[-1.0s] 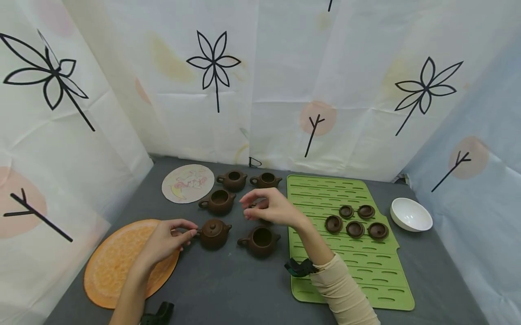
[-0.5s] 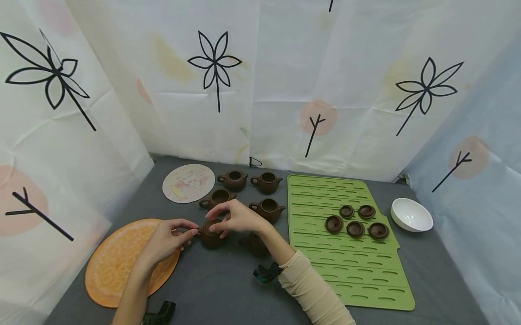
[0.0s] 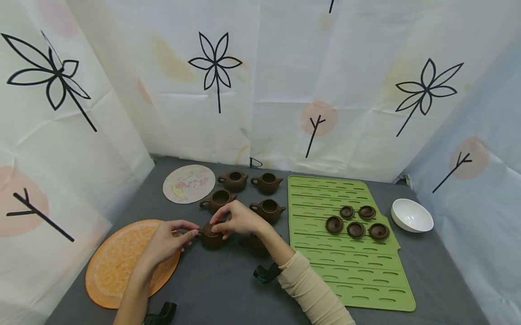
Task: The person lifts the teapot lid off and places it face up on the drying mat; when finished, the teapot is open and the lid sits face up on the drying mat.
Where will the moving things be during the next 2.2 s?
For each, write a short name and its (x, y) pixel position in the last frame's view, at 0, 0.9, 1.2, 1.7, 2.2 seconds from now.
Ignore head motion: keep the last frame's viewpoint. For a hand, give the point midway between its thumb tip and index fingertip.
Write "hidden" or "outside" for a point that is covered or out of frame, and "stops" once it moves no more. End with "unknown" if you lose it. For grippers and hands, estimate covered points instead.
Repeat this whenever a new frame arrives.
brown clay teapot lid: (212, 229) (244, 206) (271, 197) (314, 192) (332, 199)
right hand: (209, 229) (245, 206) (274, 197) (315, 189) (331, 198)

